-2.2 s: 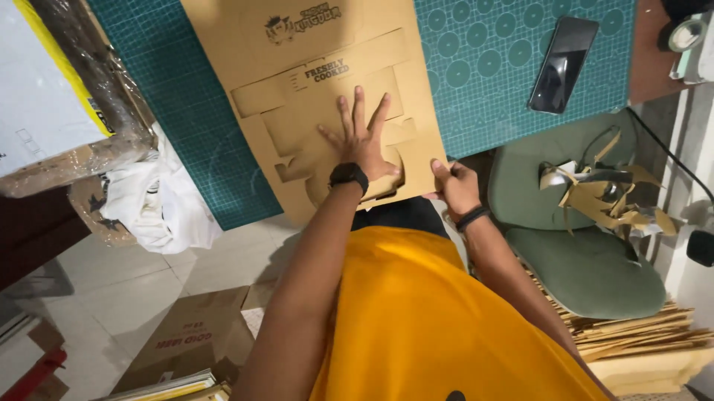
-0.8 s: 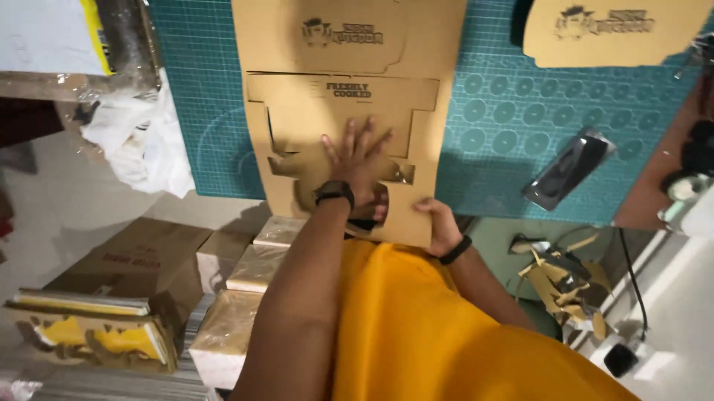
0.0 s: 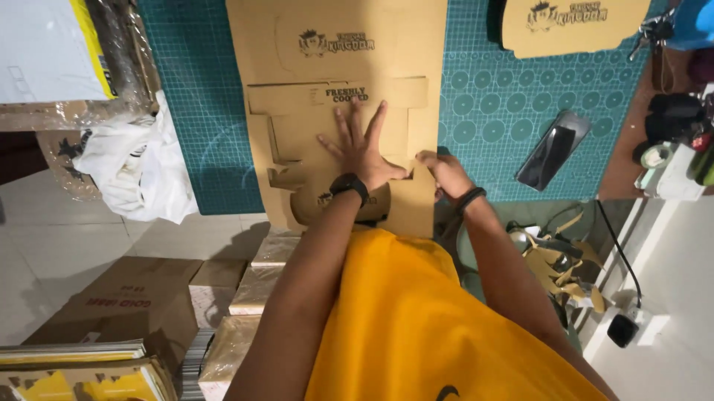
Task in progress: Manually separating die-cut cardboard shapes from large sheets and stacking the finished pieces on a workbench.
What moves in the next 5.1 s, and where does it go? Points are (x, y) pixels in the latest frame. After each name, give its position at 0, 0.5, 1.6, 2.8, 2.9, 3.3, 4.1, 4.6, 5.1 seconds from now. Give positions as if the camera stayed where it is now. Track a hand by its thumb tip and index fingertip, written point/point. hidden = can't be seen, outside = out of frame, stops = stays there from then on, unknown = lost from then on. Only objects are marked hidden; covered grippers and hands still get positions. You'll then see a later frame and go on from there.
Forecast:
large die-cut cardboard sheets: (337, 76) (341, 79) (343, 77) (341, 72) (346, 70) (344, 74) (341, 75) (329, 106) (329, 123)
bunch of printed cardboard box blanks: (339, 147) (339, 150) (343, 150) (347, 145) (345, 146) (347, 146) (338, 140) (346, 139) (396, 225)
left hand: (406, 179)/(383, 104) (413, 172)/(385, 106) (390, 172)/(385, 105) (403, 169)/(388, 102) (397, 164)/(389, 103) (393, 177)/(391, 103) (368, 247)/(370, 237) (360, 238)/(365, 225) (332, 130)/(345, 108)
right hand: (419, 160)/(418, 166) (398, 154)/(409, 164) (414, 136)/(408, 154) (415, 123)/(416, 129) (432, 115)/(427, 118) (415, 137)/(416, 133) (434, 199)/(430, 189) (368, 210)/(372, 204) (423, 283)/(437, 269)

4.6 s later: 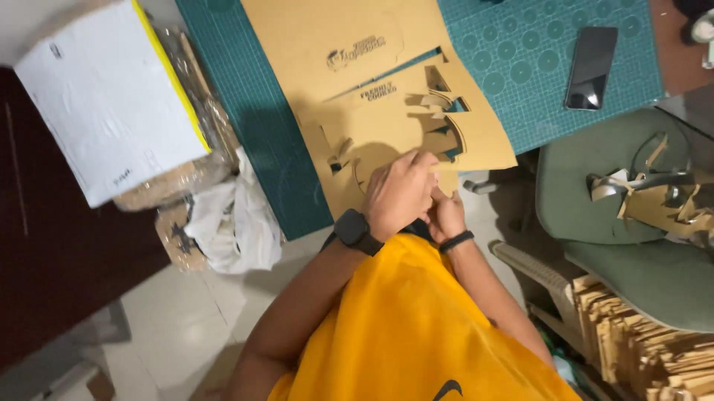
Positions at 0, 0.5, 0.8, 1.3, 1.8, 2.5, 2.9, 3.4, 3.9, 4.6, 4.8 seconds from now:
large die-cut cardboard sheets: (370, 69) (379, 14) (389, 46) (385, 70) (376, 81) (375, 81) (400, 27) hidden outside (365, 73) (367, 77)
bunch of printed cardboard box blanks: (390, 139) (463, 178) (629, 160) outside outside outside outside stops
left hand: (433, 177)/(434, 165) (383, 14)/(386, 1) (407, 117)/(401, 131) (432, 192)/(435, 194) (421, 214)/(434, 208) (430, 213)/(438, 200) (467, 111)/(461, 132) unknown
right hand: (432, 188)/(435, 185) (513, 205)/(522, 190) outside outside outside outside (557, 31)/(562, 28) (491, 139)/(490, 128) (535, 116)/(551, 91) (454, 117)/(451, 119) (456, 118)/(452, 118)

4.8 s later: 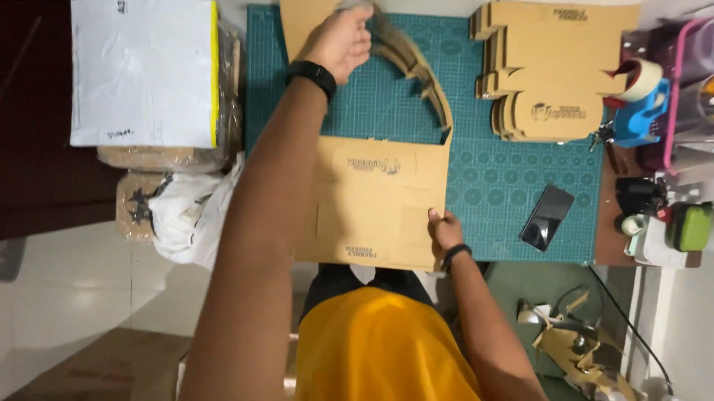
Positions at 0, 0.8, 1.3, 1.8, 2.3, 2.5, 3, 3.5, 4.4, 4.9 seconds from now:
large die-cut cardboard sheets: (374, 150) (368, 147) (358, 154) (355, 153) (347, 152) (344, 152) (347, 148) (349, 153) (353, 157) (355, 159)
left hand: (372, 11)/(362, 29) (317, 187)/(303, 188) (297, 210)/(284, 205) (299, 186)/(292, 188) (300, 170)/(292, 176) (299, 169)/(287, 177) (298, 168)/(289, 173) (297, 174)/(288, 175) (301, 241)/(288, 219) (306, 235)/(288, 219)
right hand: (431, 210)/(428, 208) (423, 213)/(427, 213) (415, 217)/(426, 216) (371, 191)/(371, 192) (310, 172)/(320, 189) (308, 170)/(319, 188) (306, 171)/(315, 185) (311, 173)/(318, 184) (303, 232)/(312, 242) (314, 236)/(316, 245)

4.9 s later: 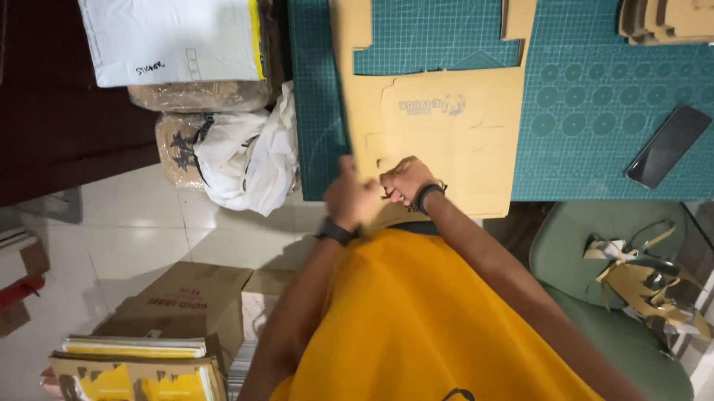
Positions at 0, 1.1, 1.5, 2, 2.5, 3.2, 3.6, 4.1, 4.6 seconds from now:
large die-cut cardboard sheets: (435, 84) (426, 80) (427, 84) (438, 90) (444, 94) (434, 108) (437, 88) stops
left hand: (379, 182)/(355, 163) (368, 204)/(348, 200) (376, 210)/(362, 210) (366, 221)/(378, 212) (376, 224)/(396, 221) (497, 215)/(515, 150) (496, 209)/(502, 141) (500, 210)/(500, 141) (505, 210)/(499, 140)
right hand: (384, 182)/(385, 190) (373, 198)/(397, 195) (382, 201)/(398, 201) (429, 204)/(442, 211) (432, 206)/(445, 210) (513, 198)/(492, 223) (513, 202)/(502, 229) (510, 202)/(499, 218) (510, 180)/(512, 192)

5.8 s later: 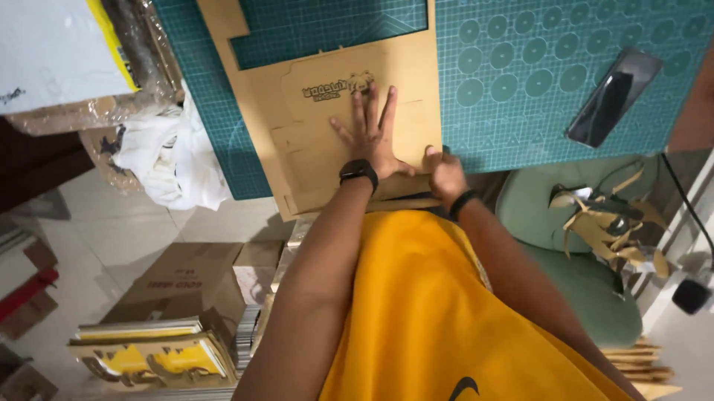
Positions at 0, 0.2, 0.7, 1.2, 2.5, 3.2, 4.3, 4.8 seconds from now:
large die-cut cardboard sheets: (335, 61) (336, 62) (334, 64) (334, 59) (326, 61) (326, 57) (320, 54) (329, 53)
left hand: (413, 177)/(392, 91) (405, 170)/(395, 91) (394, 168)/(393, 91) (391, 164)/(391, 88) (401, 113)/(357, 50) (412, 116)/(362, 38) (389, 111)/(357, 41) (394, 116)/(355, 51)
right hand: (429, 147)/(425, 161) (435, 145)/(430, 168) (424, 147)/(418, 150) (433, 97)/(409, 129) (417, 98)/(430, 105) (415, 96)/(424, 110) (395, 107)/(409, 106) (412, 85)/(416, 81)

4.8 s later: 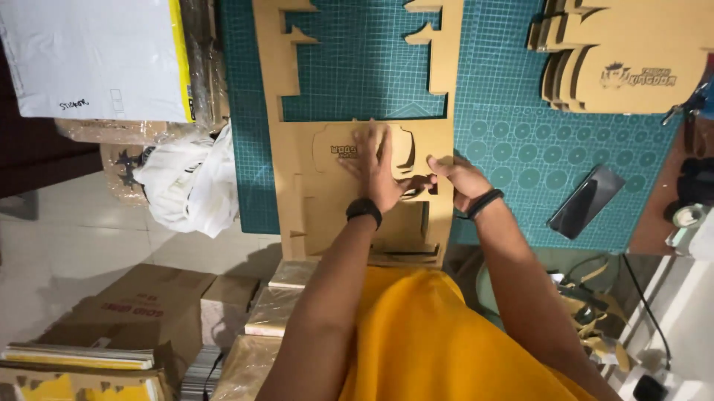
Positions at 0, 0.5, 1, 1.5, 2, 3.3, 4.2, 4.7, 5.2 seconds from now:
large die-cut cardboard sheets: (364, 125) (346, 125) (365, 127) (355, 125) (359, 126) (363, 129) (364, 129) (379, 126) (370, 126)
left hand: (409, 185)/(387, 128) (400, 183)/(383, 147) (305, 162)/(272, 145) (302, 142)/(298, 142) (307, 140)/(303, 149) (289, 181)/(283, 175) (302, 182)/(284, 173) (316, 190)/(297, 176) (307, 184)/(298, 176)
right hand: (429, 164)/(431, 161) (383, 182)/(387, 175) (424, 164)/(431, 162) (375, 157)/(377, 158) (313, 151)/(320, 170) (299, 185)/(303, 200) (303, 223)/(321, 217) (329, 212)/(328, 216) (326, 215)/(325, 217)

